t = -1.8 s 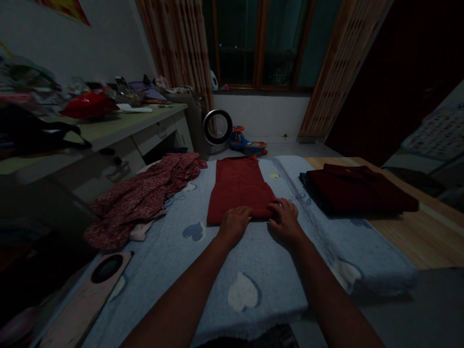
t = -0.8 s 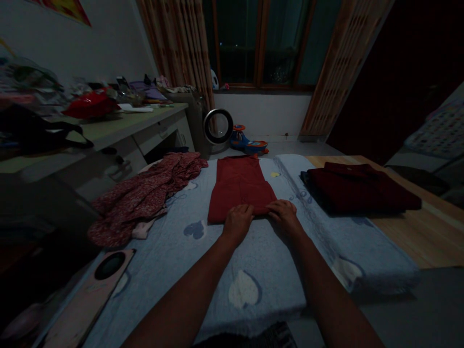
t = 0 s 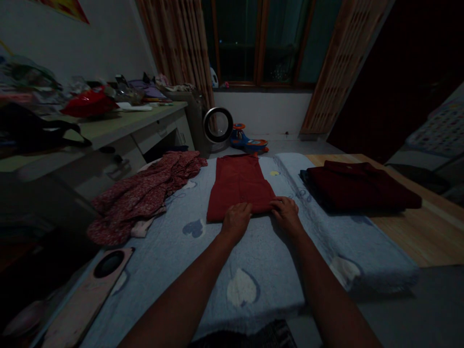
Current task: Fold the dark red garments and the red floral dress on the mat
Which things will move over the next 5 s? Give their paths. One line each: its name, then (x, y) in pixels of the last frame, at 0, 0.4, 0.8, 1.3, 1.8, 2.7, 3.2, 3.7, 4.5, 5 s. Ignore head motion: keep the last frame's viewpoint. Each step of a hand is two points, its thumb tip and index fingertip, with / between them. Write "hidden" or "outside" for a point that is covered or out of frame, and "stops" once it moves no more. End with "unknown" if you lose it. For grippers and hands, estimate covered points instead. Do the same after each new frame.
left hand: (251, 216)/(252, 210) (251, 216)/(252, 210) (251, 216)/(252, 209) (251, 217)/(252, 209) (250, 219)/(252, 205) (250, 214)/(249, 206) (246, 213)/(244, 203) (246, 213)/(245, 204) (246, 216)/(243, 204) (241, 192)/(242, 185)
right hand: (276, 210)/(269, 204) (268, 212)/(263, 206) (268, 214)/(265, 202) (272, 214)/(267, 202) (274, 216)/(268, 204) (268, 208)/(265, 208) (267, 209)/(265, 206) (269, 209)/(265, 203) (243, 197)/(241, 187) (242, 198)/(240, 188)

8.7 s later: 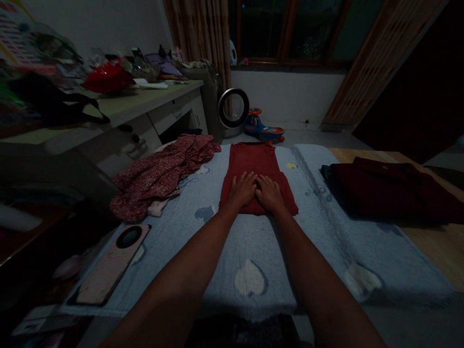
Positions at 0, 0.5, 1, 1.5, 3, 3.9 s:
right hand: (257, 190)/(256, 178) (257, 189)/(255, 178) (257, 190)/(256, 178) (257, 189)/(255, 178) (260, 179)/(257, 177) (257, 179)/(252, 171)

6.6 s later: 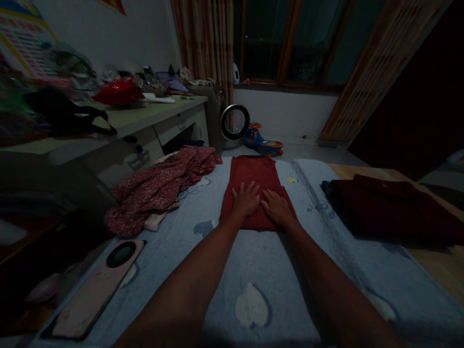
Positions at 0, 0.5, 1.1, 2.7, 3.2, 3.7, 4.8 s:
red buttoned shirt: (257, 184) (257, 184) (257, 184) (258, 191) (258, 190) (258, 167) (254, 164)
left hand: (258, 196)/(258, 185) (248, 209)/(246, 196) (232, 229)/(233, 206) (225, 213)/(229, 195) (224, 205)/(233, 190) (233, 180)/(234, 180) (238, 165)/(234, 158)
right hand: (262, 202)/(262, 192) (260, 209)/(260, 198) (276, 220)/(274, 205) (289, 207)/(291, 188) (285, 203)/(280, 194) (285, 179)/(282, 180) (272, 167)/(274, 164)

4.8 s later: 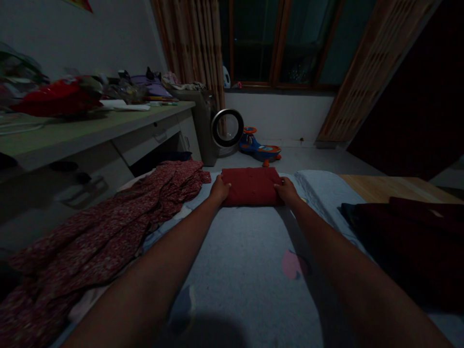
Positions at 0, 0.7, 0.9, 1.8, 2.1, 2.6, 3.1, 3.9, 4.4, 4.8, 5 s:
red buttoned shirt: (251, 187) (252, 186) (253, 187) (275, 302) (263, 327) (262, 334) (271, 345) stops
right hand: (274, 185)/(275, 180) (274, 183)/(277, 185) (272, 184)/(272, 183) (326, 295)/(315, 266) (320, 317)/(312, 288) (319, 313)/(327, 279) (269, 299)/(264, 264) (285, 271)/(286, 248) (274, 270)/(278, 245) (284, 298)/(281, 264) (271, 318)/(268, 279)

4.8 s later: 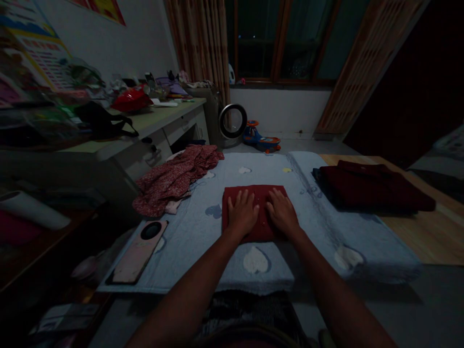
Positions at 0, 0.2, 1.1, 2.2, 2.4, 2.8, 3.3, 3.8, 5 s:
red buttoned shirt: (260, 212) (260, 212) (259, 213) (260, 193) (257, 206) (258, 208) (258, 208) (255, 208) (254, 208)
right hand: (269, 204)/(269, 194) (262, 212)/(261, 200) (276, 199)/(280, 197) (286, 200)/(283, 185) (299, 225)/(291, 210) (276, 209)/(270, 198) (268, 223)/(271, 209) (296, 213)/(295, 218) (301, 217)/(295, 207)

